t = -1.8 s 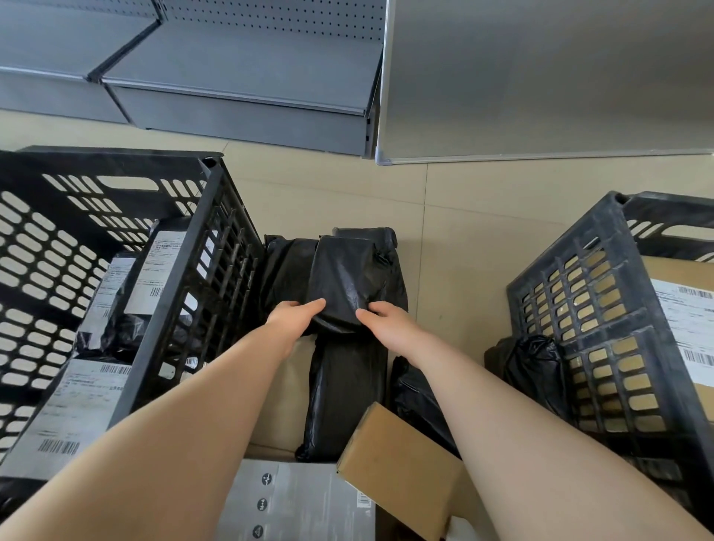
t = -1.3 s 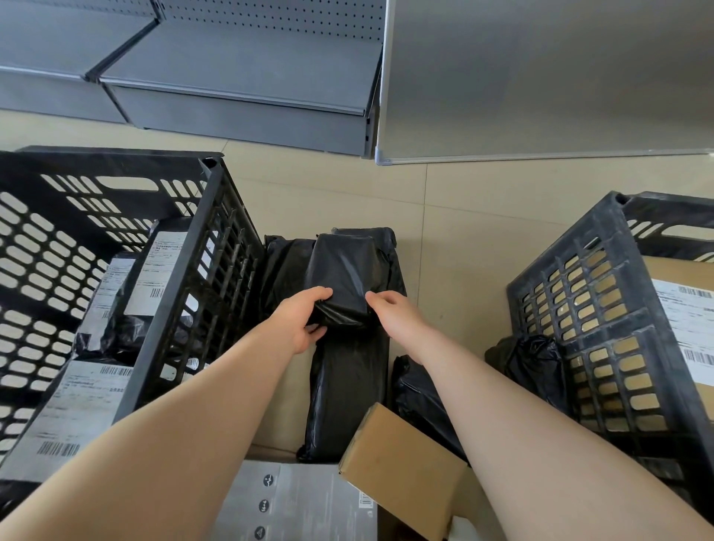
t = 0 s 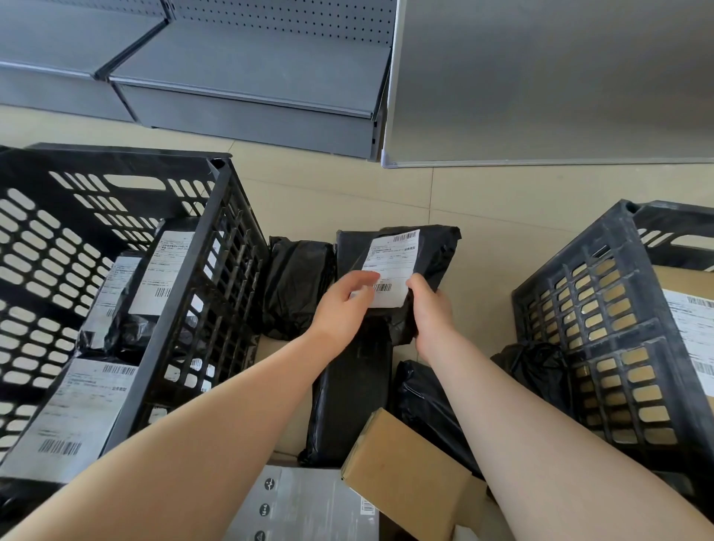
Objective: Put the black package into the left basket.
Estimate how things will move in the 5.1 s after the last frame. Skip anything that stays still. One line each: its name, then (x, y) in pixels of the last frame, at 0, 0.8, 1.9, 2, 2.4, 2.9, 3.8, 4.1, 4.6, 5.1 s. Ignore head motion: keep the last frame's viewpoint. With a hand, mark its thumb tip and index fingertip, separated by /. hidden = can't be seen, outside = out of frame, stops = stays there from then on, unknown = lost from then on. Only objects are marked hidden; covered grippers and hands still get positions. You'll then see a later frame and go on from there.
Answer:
black plastic package with white label: (399, 279) (392, 261) (104, 188) (81, 205) (34, 271) (71, 294) (114, 300) stops
left hand: (369, 290)/(379, 275) (379, 275)/(363, 249) (77, 229)/(87, 207) (59, 240)/(70, 218) outside (39, 305)/(39, 295) (106, 325)/(101, 312) (111, 328)/(105, 312) (102, 318)/(96, 294) (117, 223)/(114, 196)
right hand: (406, 284)/(401, 282) (411, 264)/(389, 255) (146, 274)/(197, 259) (141, 294)/(195, 264) (160, 306)/(191, 265) (163, 305)/(195, 265) (167, 307)/(203, 258) (163, 306)/(204, 257) (156, 307)/(185, 254) (176, 265)/(227, 244)

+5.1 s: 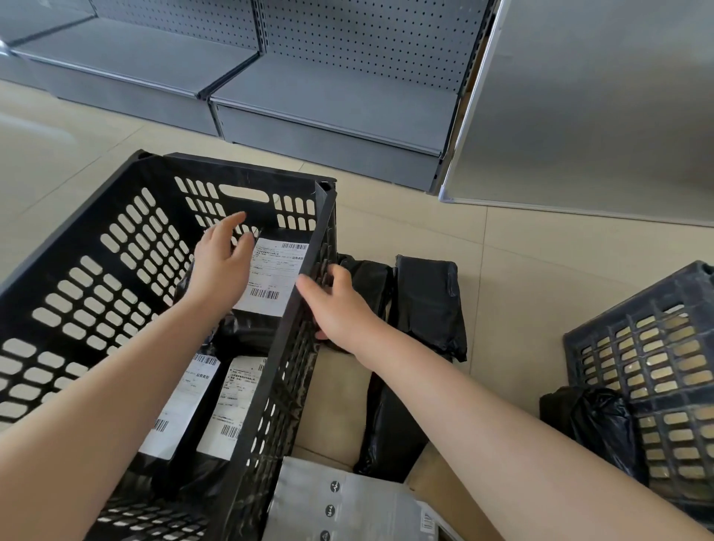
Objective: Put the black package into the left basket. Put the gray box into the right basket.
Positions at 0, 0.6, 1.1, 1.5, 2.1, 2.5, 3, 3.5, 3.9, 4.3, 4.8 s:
black plastic package with white label: (223, 295) (246, 308) stops
gray product box: (351, 510) (351, 510) (351, 510) (351, 510) (351, 510) (351, 510) outside (360, 525) (371, 462) (382, 409) (431, 373)
small brown cardboard box: (446, 491) (446, 491) (446, 491) (525, 525) (515, 488) (504, 449) (494, 449) (500, 429) stops
left hand: (249, 230)/(245, 206) (412, 265)/(411, 220) (447, 345)/(443, 315) (420, 379)/(412, 367) (392, 392)/(392, 400) (397, 448)/(377, 441) (348, 530)/(338, 464) (358, 506)/(351, 457) (370, 441)/(363, 408) (373, 396)/(367, 374) (417, 352)/(396, 343)
right hand: (300, 271)/(329, 258) (480, 280)/(489, 283) (465, 387)/(467, 380) (419, 502)/(411, 408) (430, 424)/(446, 409) (440, 389)/(457, 376) (446, 377)/(460, 359) (454, 366)/(465, 349) (441, 365)/(442, 345) (452, 364)/(444, 362) (501, 334)/(474, 343)

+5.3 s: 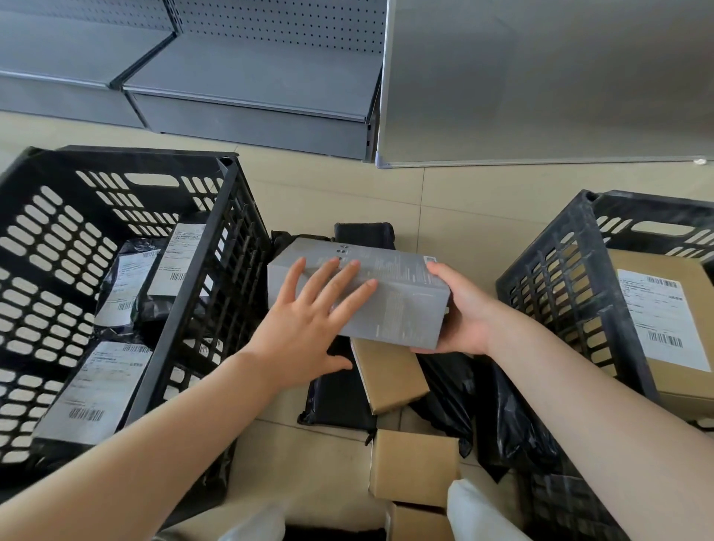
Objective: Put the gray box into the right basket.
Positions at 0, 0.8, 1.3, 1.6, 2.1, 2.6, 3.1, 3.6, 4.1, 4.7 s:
gray product box: (359, 292) (340, 258) (349, 305) (376, 299) (580, 243) outside outside outside (691, 470) (700, 478)
left hand: (349, 367)/(363, 281) (319, 253)/(296, 218) (322, 273)/(334, 294) (344, 262)/(347, 272) (486, 226)/(468, 188) (688, 390)/(689, 340) (671, 415)/(667, 380) (667, 418)/(663, 385) (665, 417)/(666, 385) (651, 413)/(666, 383)
right hand: (419, 265)/(409, 293) (405, 259)/(405, 267) (413, 271)/(400, 276) (435, 261)/(431, 259) (660, 228)/(645, 225) outside outside outside outside (639, 503)/(638, 512)

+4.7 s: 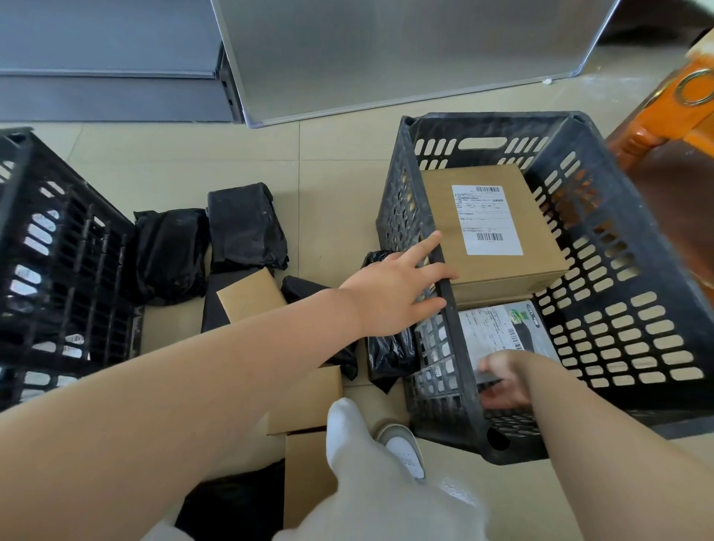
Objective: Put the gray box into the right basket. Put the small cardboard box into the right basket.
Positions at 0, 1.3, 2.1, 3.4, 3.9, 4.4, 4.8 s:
small brown cardboard box: (252, 299) (252, 299) (259, 315) (275, 260) (261, 270) (302, 209) (455, 195)
left hand: (441, 296)/(457, 270) (242, 269)/(250, 248) (239, 309)/(234, 290) (242, 217)/(267, 241) (243, 240)/(250, 241) (296, 158)/(308, 174) (390, 165)/(397, 163)
right hand: (480, 374)/(483, 381) (375, 222)/(374, 219) (283, 321)/(305, 309) (300, 297)/(318, 255) (299, 276)/(308, 253) (344, 218)/(348, 218) (503, 223)/(490, 214)

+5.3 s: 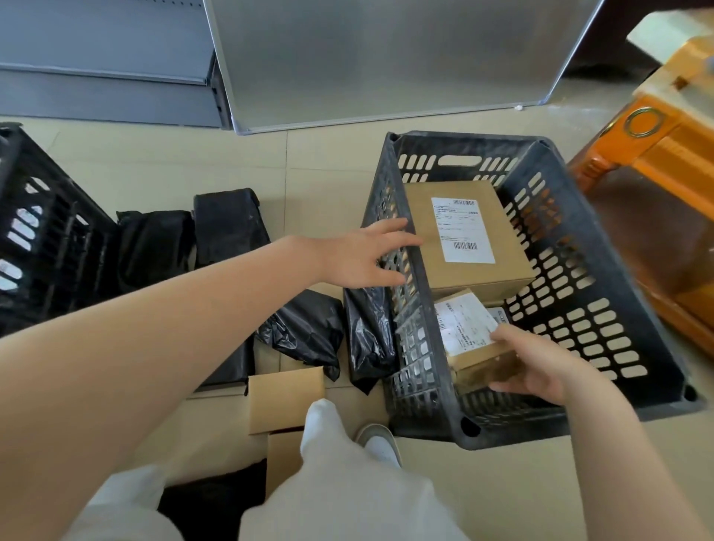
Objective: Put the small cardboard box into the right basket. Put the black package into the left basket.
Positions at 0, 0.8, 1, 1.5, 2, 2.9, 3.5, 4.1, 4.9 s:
small brown cardboard box: (471, 338) (447, 334) stops
black plastic package with white label: (370, 329) (370, 329) (370, 329) (370, 329) (361, 307) (349, 313) (318, 294) (296, 276) (287, 294)
left hand: (406, 276)/(423, 237) (385, 275)/(408, 238) (377, 274)/(398, 239) (322, 283)/(330, 255) (259, 310)/(265, 289) (287, 318)/(291, 306) (281, 278)/(287, 285) (289, 256)/(302, 281) (278, 269)/(263, 259)
right hand: (489, 338)/(484, 339) (465, 360)/(457, 348) (459, 311)/(480, 307) (368, 237)/(386, 218) (340, 331)/(354, 322) (362, 310)/(362, 313) (360, 293)/(365, 304) (312, 298)/(311, 279) (316, 301)/(309, 295)

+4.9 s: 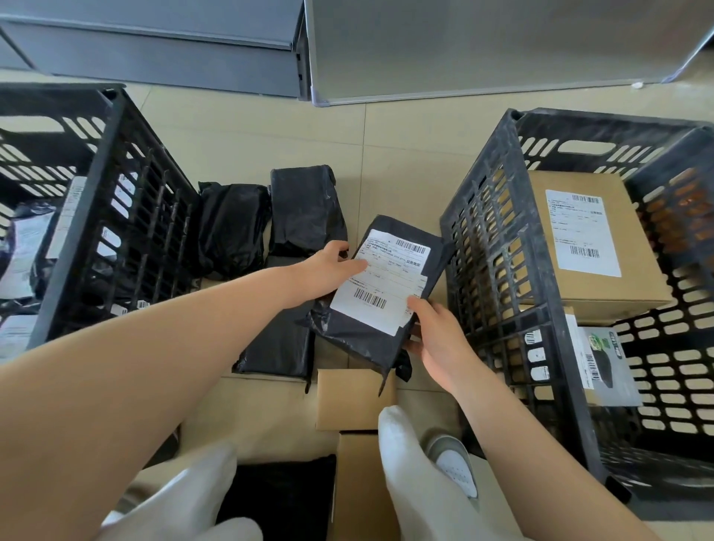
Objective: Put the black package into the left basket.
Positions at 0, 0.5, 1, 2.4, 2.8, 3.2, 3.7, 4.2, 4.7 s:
black plastic package with white label: (379, 290) (326, 241) outside (3, 231) (2, 229) outside stops
left hand: (368, 261)/(347, 246) (315, 240)/(305, 234) outside (3, 251)/outside outside outside (185, 163)/(183, 117) (259, 272)/(257, 248) (273, 308)/(277, 289)
right hand: (407, 300)/(398, 292) (360, 261)/(338, 258) (152, 181)/(165, 185) (51, 269)/(56, 208) (38, 264)/(55, 206) (67, 228)/(77, 182) (261, 210)/(266, 179) (331, 293)/(341, 272) (343, 306)/(344, 309)

